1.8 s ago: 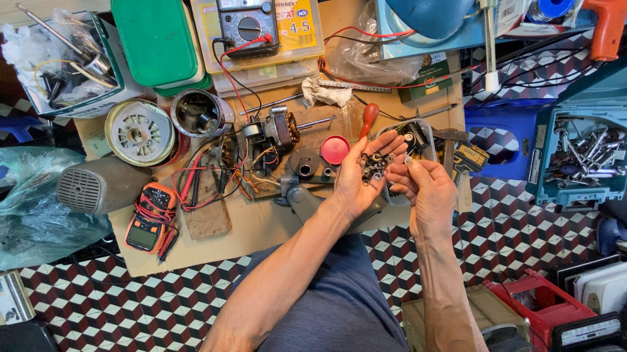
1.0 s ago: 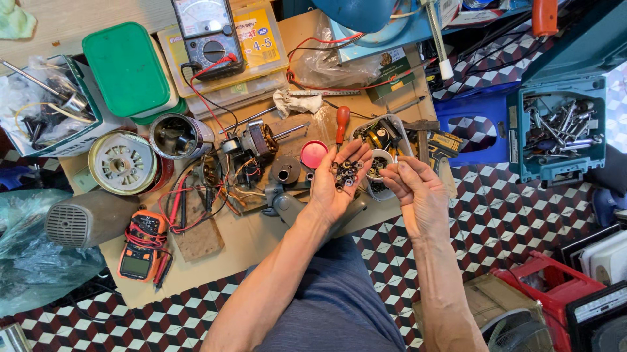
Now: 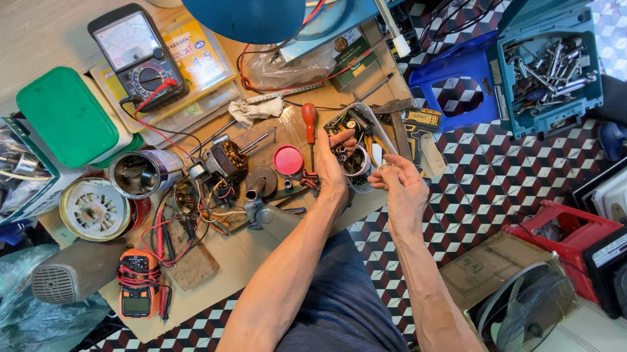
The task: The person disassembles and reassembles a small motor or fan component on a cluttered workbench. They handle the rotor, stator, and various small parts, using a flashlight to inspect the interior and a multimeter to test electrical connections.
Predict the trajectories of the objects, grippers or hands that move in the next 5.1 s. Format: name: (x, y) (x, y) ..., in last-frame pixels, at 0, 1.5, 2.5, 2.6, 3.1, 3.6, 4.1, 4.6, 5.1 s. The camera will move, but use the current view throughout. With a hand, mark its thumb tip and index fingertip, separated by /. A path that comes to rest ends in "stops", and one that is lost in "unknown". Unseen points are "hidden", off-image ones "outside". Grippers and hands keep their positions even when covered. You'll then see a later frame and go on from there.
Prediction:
small metal washer: (382, 168) hidden hidden hidden (267, 130) (266, 133) (265, 135) (267, 138) (265, 141)
left hand: (319, 131)/(352, 132) (344, 168)/(353, 164) (240, 160)/(268, 162) (238, 158)/(268, 159) (220, 182)/(191, 150) (227, 179)/(199, 145) stops
right hand: (385, 168)/(386, 157) (358, 171)/(361, 156) (252, 173)/(247, 159) (254, 167)/(250, 155) (268, 130)/(269, 128) (270, 129)/(270, 129) (268, 132)/(268, 131) (269, 135)/(271, 131) (267, 139)/(267, 135)

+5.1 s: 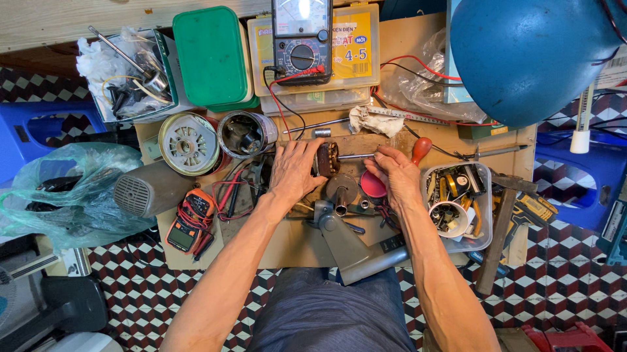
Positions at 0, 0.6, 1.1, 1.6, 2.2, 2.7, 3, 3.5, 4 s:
small metal washer: (374, 154) (361, 158) (340, 160) hidden hidden hidden hidden hidden hidden
left hand: (323, 182)/(320, 139) (323, 184)/(320, 141) (321, 185)/(320, 141) (321, 185)/(319, 142) (322, 185)/(320, 143) (320, 182)/(310, 135) (277, 175)/(268, 154) (237, 210)/(284, 199) (304, 258)/(356, 233)
right hand: (379, 156)/(378, 149) (366, 159)/(365, 156) (346, 163)/(345, 156) (345, 163)/(344, 155) (348, 160)/(349, 149) (408, 198)/(412, 188) (409, 220)/(411, 208) (404, 247)/(391, 227) (335, 290)/(330, 261)

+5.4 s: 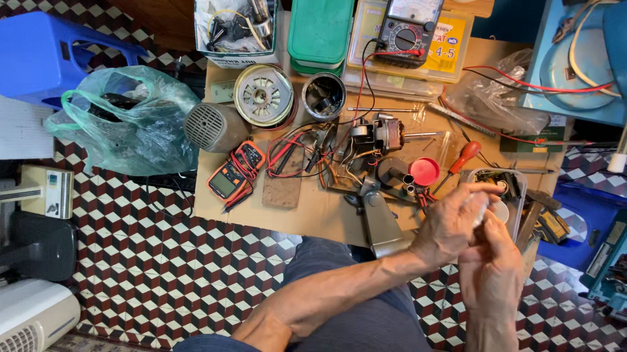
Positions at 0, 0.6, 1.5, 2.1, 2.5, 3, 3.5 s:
stained white rag: (481, 213) (455, 195) (471, 156) stops
round metal motor end cover: (326, 140) (326, 140) (320, 134) (320, 135) (361, 138) (420, 126) (512, 165)
left hand: (481, 197)/(494, 190) (423, 189)/(439, 201) (316, 140)/(306, 126) (293, 150)/(299, 138) (330, 148)/(333, 142) (388, 133)/(387, 133) (483, 176)/(478, 173)
right hand: (492, 221)/(481, 206) (454, 210)/(467, 196) (476, 244)/(502, 229) (395, 227)/(390, 211) (421, 237)/(413, 221) (555, 275)/(540, 260) outside

